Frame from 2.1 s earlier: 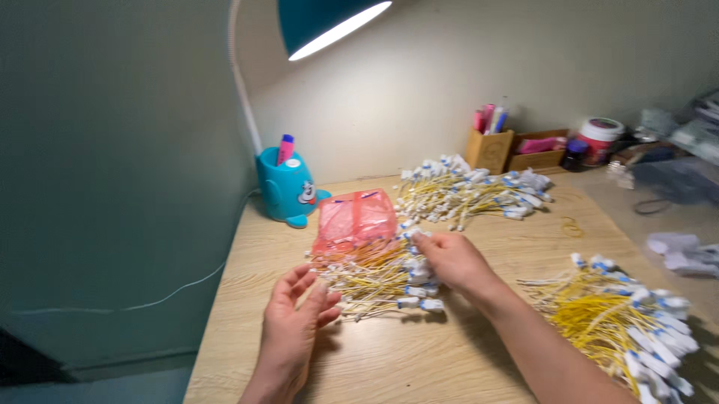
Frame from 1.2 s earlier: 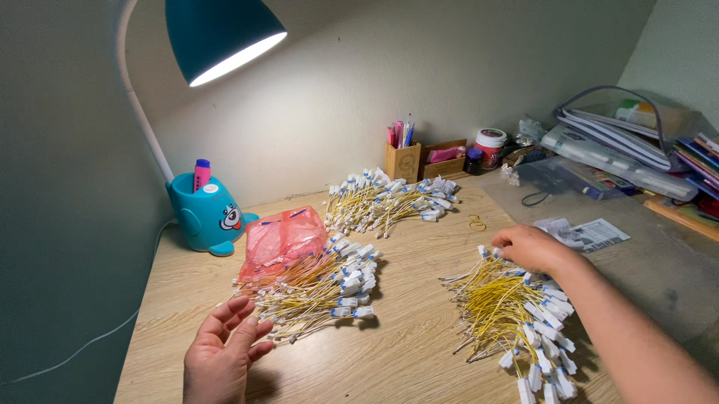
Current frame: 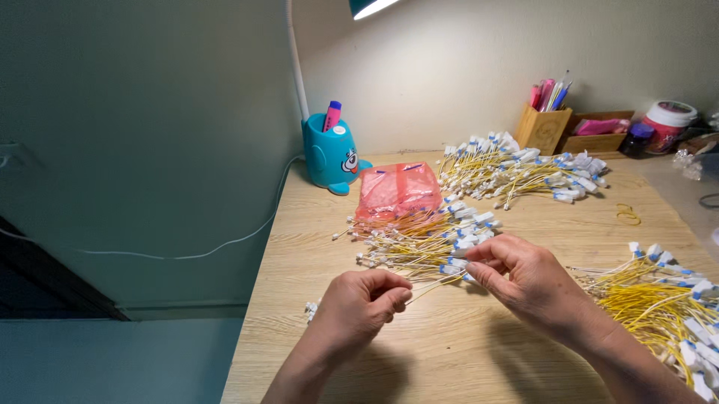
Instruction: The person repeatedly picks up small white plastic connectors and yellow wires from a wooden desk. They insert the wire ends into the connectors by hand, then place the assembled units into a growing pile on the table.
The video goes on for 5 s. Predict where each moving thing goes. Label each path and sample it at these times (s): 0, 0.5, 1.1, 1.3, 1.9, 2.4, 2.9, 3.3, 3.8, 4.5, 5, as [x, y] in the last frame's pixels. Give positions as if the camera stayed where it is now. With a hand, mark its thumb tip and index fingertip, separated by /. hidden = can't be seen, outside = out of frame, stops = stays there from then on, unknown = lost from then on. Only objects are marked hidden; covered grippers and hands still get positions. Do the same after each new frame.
yellow and white wire pair with white-blue plug: [440, 283] [452, 310] [446, 310] [447, 310] [454, 324] [455, 321] [456, 322] [456, 325] [458, 324] [456, 323] [459, 314]
small white plastic connector: hidden hidden hidden hidden hidden hidden [335, 315] [389, 280] [406, 290] [413, 297] [414, 298]
left hand: [407, 293]/[414, 294] [394, 300]/[395, 313] [389, 294]/[393, 303] [388, 294]/[391, 306] [410, 304]/[408, 313] [366, 277]/[367, 268] [335, 298]/[331, 307] [386, 284]/[386, 280] [406, 291]/[409, 284] [414, 299]/[414, 290] [414, 297]/[416, 290]
right hand: [470, 269]/[467, 265] [472, 294]/[473, 286] [491, 313]/[478, 289] [485, 309]/[481, 299] [452, 309]/[448, 292] [432, 314]/[429, 315] [432, 314]/[429, 313] [431, 309]/[427, 310] [438, 300]/[432, 299] [436, 300]/[435, 305] [438, 297]/[438, 309]

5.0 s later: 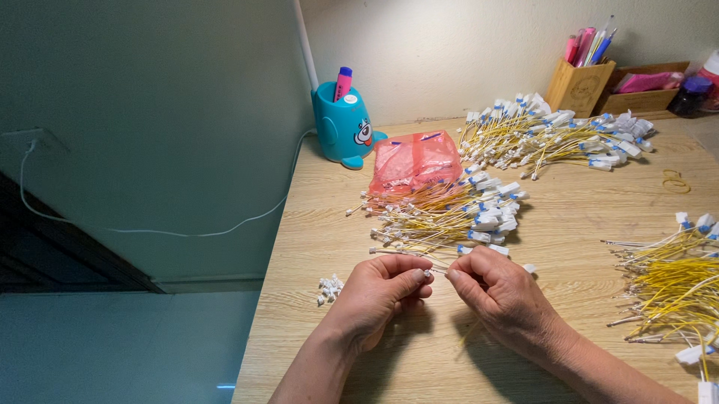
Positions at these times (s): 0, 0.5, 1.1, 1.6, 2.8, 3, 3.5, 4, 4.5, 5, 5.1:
yellow and white wire pair with white-blue plug: [476, 290] [482, 291] [489, 300] [486, 299] [469, 270] [470, 269] [474, 269] [476, 269] [479, 267] [488, 267] [488, 266]
small white plastic connector: [428, 274] [430, 275] [431, 277] [435, 280] [420, 261] [424, 263] [430, 268] [430, 270] stops
left hand: [428, 273]/[430, 265] [430, 276]/[427, 266] [429, 276]/[432, 270] [433, 280]/[437, 274] [418, 260]/[418, 255] [422, 264]/[419, 255] [427, 267]/[422, 256] [428, 271]/[423, 257] stops

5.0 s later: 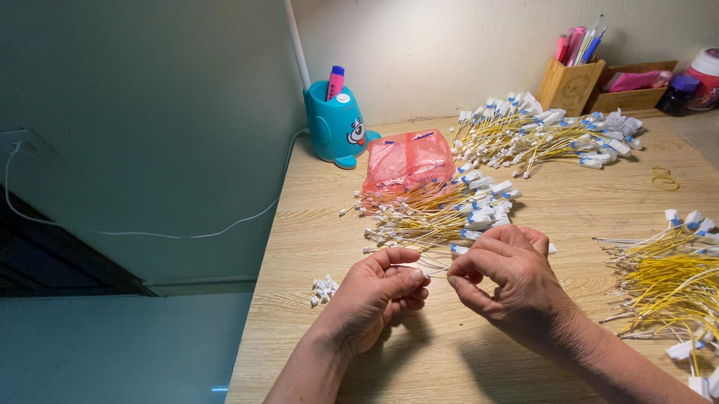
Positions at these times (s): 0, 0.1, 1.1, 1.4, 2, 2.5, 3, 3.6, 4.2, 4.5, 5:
yellow and white wire pair with white-blue plug: [481, 265] [481, 265] [486, 269] [485, 269] [487, 269] [490, 275] [491, 278] [456, 251] [450, 234] [449, 234] [450, 240]
small white plastic connector: [425, 273] [425, 272] [426, 278] [427, 279] [428, 280] [431, 284] [435, 285] [407, 255] [388, 246] stops
left hand: [422, 274]/[416, 258] [422, 274]/[416, 257] [424, 279]/[423, 265] [424, 280]/[423, 263] [426, 279]/[423, 263] [427, 283]/[423, 264] [432, 285]/[427, 266] [405, 261]/[407, 247] [385, 244]/[392, 238] stops
right hand: [454, 278]/[457, 284] [453, 278]/[457, 284] [449, 280]/[453, 287] [450, 283]/[453, 287] [453, 281]/[455, 289] [448, 283]/[452, 290] [444, 283]/[450, 290] [462, 271]/[464, 240] [496, 242]/[477, 235] [506, 232]/[488, 221] [501, 249]/[485, 233]

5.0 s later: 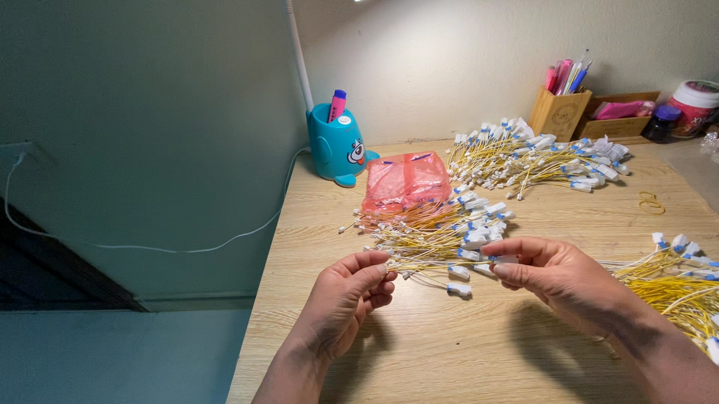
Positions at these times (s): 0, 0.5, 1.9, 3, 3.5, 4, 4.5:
yellow and white wire pair with white-blue plug: hidden hidden hidden [690, 218] [445, 268] [438, 287] [437, 316]
left hand: [385, 268]/[387, 258] [385, 270]/[382, 256] [364, 259]/[358, 239] [388, 273]/[390, 256] [399, 266]/[403, 259] [404, 270]/[407, 273] [437, 316]/[436, 323]
right hand: [497, 270]/[481, 253] [495, 270]/[485, 246] [569, 212]/[561, 208] [710, 233]/[688, 226] [483, 272]/[471, 282] [483, 276]/[471, 289] [458, 298]/[450, 306]

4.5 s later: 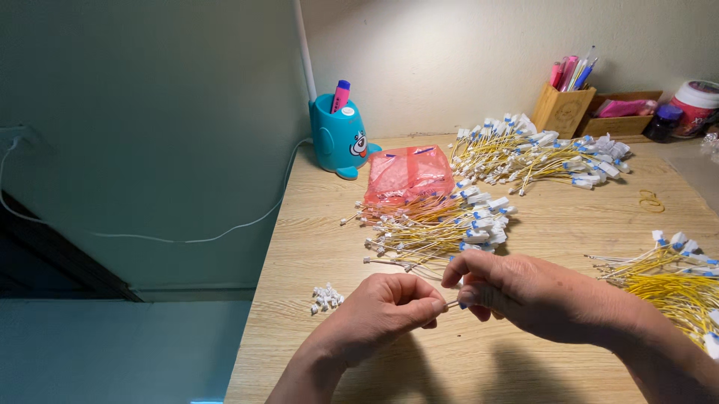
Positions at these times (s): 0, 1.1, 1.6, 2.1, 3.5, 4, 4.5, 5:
yellow and white wire pair with white-blue plug: [443, 306] [448, 302] [451, 309] [455, 306] [454, 311] [455, 305] [459, 304] [466, 304]
small white plastic connector: hidden hidden hidden hidden [363, 294] [407, 286] [415, 281] [413, 279]
left hand: [442, 306]/[442, 312] [407, 309]/[408, 324] [421, 310]/[422, 317] [341, 264]/[344, 258] [353, 296]/[367, 298] [412, 289]/[405, 285] [412, 280]/[415, 274] [410, 280]/[405, 268]
right hand: [463, 288]/[454, 297] [469, 292]/[469, 291] [428, 301]/[436, 312] [429, 300]/[436, 312] [427, 303]/[436, 315] [430, 295]/[432, 306] [432, 284]/[437, 302] [432, 283]/[445, 303]

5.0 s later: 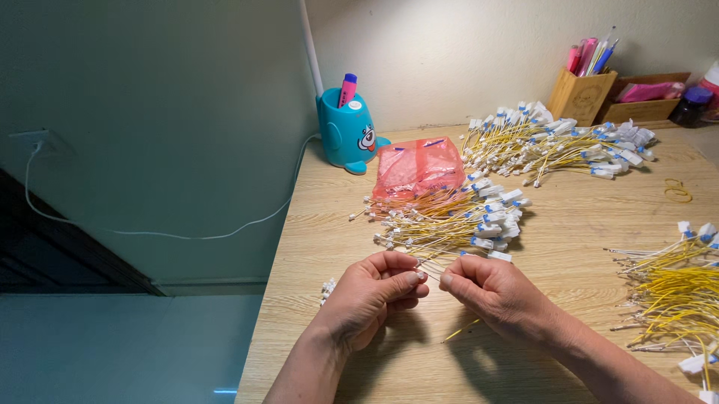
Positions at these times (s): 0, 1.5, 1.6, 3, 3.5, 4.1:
yellow and white wire pair with white-blue plug: [477, 300] [480, 302] [480, 301] [477, 298] [453, 264] [456, 281]
small white plastic connector: [422, 275] [431, 285] [433, 285] [435, 285] [415, 264] [418, 266]
left hand: [420, 276]/[415, 264] [429, 286]/[424, 269] [431, 288]/[425, 270] [436, 283]/[432, 261] [411, 266]/[405, 246] [417, 269]/[407, 251]
right hand: [443, 278]/[456, 298] [453, 290]/[459, 295] [451, 289]/[455, 293] [441, 285]/[445, 292] [448, 279]/[443, 280] [445, 291]/[437, 282]

